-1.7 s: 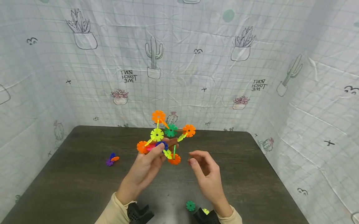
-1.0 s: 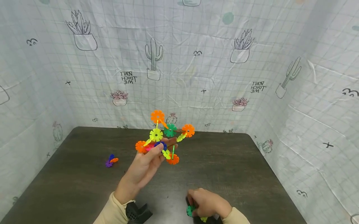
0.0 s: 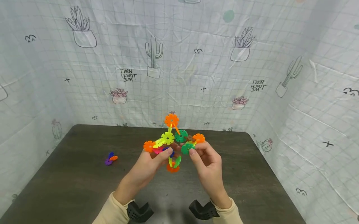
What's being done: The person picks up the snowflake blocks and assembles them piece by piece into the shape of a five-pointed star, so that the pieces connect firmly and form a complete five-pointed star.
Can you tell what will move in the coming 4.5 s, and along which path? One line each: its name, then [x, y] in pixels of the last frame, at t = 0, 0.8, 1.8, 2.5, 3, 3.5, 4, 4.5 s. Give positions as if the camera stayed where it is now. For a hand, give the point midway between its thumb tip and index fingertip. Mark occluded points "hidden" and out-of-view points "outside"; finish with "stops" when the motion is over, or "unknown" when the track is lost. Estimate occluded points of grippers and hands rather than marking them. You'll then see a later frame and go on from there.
multicolored snowflake block star assembly: [173, 142] [176, 145] [180, 140] [178, 139] [176, 139] [175, 138] [170, 143] [168, 143]
green snowflake block: [188, 149] [185, 156] [188, 153] [186, 154] [182, 154] [177, 152] [175, 160] [173, 160]
left hand: [182, 146] [185, 151] [188, 154] [187, 155] [185, 154] [182, 153] stops
right hand: [197, 151] [196, 158] [197, 156] [194, 157] stops

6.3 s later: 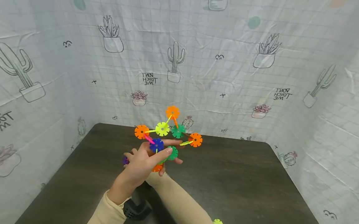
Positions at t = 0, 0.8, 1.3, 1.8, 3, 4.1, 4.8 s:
multicolored snowflake block star assembly: [167, 138] [170, 139] [177, 138] [182, 138] [184, 143] [187, 145] [187, 148]
green snowflake block: [172, 153] [175, 154] [182, 153] [187, 153] [189, 157] [187, 161] [186, 164]
purple, blue and orange snowflake block cluster: hidden hidden [203, 156] [207, 157] [205, 157] [203, 163] [202, 165]
left hand: [183, 146] [186, 148] [193, 147] [199, 146] [201, 149] [201, 150] [201, 153]

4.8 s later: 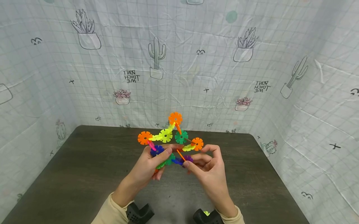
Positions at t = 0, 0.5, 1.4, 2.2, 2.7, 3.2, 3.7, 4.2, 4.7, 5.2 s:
multicolored snowflake block star assembly: [170, 144] [170, 144] [175, 144] [177, 133] [172, 134] [173, 137] [176, 138] [172, 135] [168, 131] [169, 130]
green snowflake block: [169, 160] [170, 161] [171, 157] [170, 141] [162, 141] [163, 143] [166, 143] [162, 140] [159, 137] [158, 135]
purple, blue and orange snowflake block cluster: [183, 159] [184, 163] [185, 161] [180, 154] [172, 155] [169, 153] [170, 154] [166, 151] [163, 148] [163, 147]
left hand: [184, 148] [184, 150] [180, 151] [170, 137] [179, 143] [184, 151] [187, 153] [183, 149] [179, 145] [179, 144]
right hand: [200, 156] [205, 145] [200, 151] [199, 149] [192, 153] [194, 158] [196, 159] [195, 160] [204, 211] [213, 214]

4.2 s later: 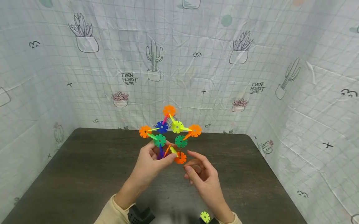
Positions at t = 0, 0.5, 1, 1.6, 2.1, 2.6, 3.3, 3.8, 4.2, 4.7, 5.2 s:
multicolored snowflake block star assembly: [170, 136] [166, 132] [166, 131] [169, 131] [164, 127] [169, 128] [176, 128] [176, 127] [176, 129] [176, 132] [176, 134]
green snowflake block: [160, 141] [157, 138] [156, 136] [159, 137] [155, 134] [160, 134] [166, 137] [168, 137] [168, 140] [168, 143] [168, 145]
purple, blue and orange snowflake block cluster: [164, 152] [161, 149] [161, 148] [163, 148] [161, 144] [165, 147] [171, 149] [173, 150] [174, 152] [173, 155] [172, 157]
yellow-green snowflake block: [205, 217] [204, 215] [206, 211] [188, 176] [184, 151] [185, 146] [188, 145] [186, 141] [184, 143] [183, 146] [181, 149]
left hand: [181, 149] [177, 146] [177, 145] [178, 144] [177, 140] [181, 143] [187, 146] [187, 146] [186, 149] [185, 156] [184, 158]
right hand: [193, 160] [202, 210] [211, 213] [192, 180] [191, 151] [192, 146] [195, 145] [194, 142] [192, 143] [190, 148] [187, 150]

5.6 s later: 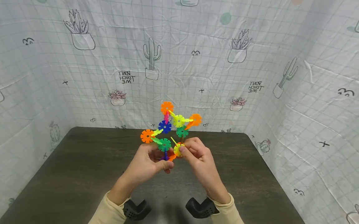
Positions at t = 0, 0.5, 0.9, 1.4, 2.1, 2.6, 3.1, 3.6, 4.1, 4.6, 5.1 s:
multicolored snowflake block star assembly: [173, 134] [173, 134] [174, 133] [173, 132] [173, 131] [175, 133] [174, 137] [172, 139] [172, 143] [171, 145] [178, 154]
green snowflake block: [164, 145] [164, 144] [164, 141] [159, 137] [159, 138] [161, 140] [161, 143] [160, 145] [160, 149] [158, 151] [165, 158]
purple, blue and orange snowflake block cluster: [168, 157] [168, 157] [166, 155] [159, 156] [161, 160] [164, 161] [164, 164] [163, 165] [161, 168] [159, 171] [165, 167]
yellow-green snowflake block: [179, 150] [179, 151] [179, 148] [172, 146] [173, 146] [176, 146] [177, 150] [176, 153] [175, 158] [173, 161] [179, 168]
left hand: [181, 158] [181, 157] [180, 154] [175, 146] [176, 147] [180, 146] [180, 152] [179, 155] [178, 159] [177, 161] [185, 168]
right hand: [184, 150] [184, 152] [192, 148] [196, 152] [199, 149] [201, 149] [205, 146] [203, 147] [199, 152] [198, 153] [207, 144]

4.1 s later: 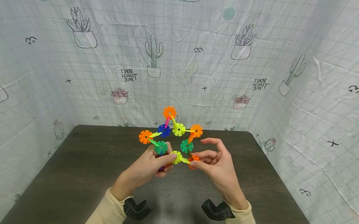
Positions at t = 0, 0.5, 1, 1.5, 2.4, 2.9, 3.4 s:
multicolored snowflake block star assembly: [173, 141] [173, 144] [179, 153] [181, 149] [172, 149] [169, 165] [168, 172]
green snowflake block: [161, 147] [160, 150] [166, 157] [168, 150] [162, 151] [161, 166] [160, 173]
purple, blue and orange snowflake block cluster: [162, 167] [160, 170] [166, 167] [167, 166] [161, 165] [159, 177] [159, 184]
yellow-green snowflake block: [176, 157] [175, 160] [180, 167] [181, 162] [173, 161] [170, 173] [169, 180]
left hand: [180, 158] [179, 161] [187, 167] [169, 137] [160, 138] [160, 153] [161, 162]
right hand: [201, 151] [200, 153] [209, 143] [210, 140] [195, 140] [190, 156] [188, 164]

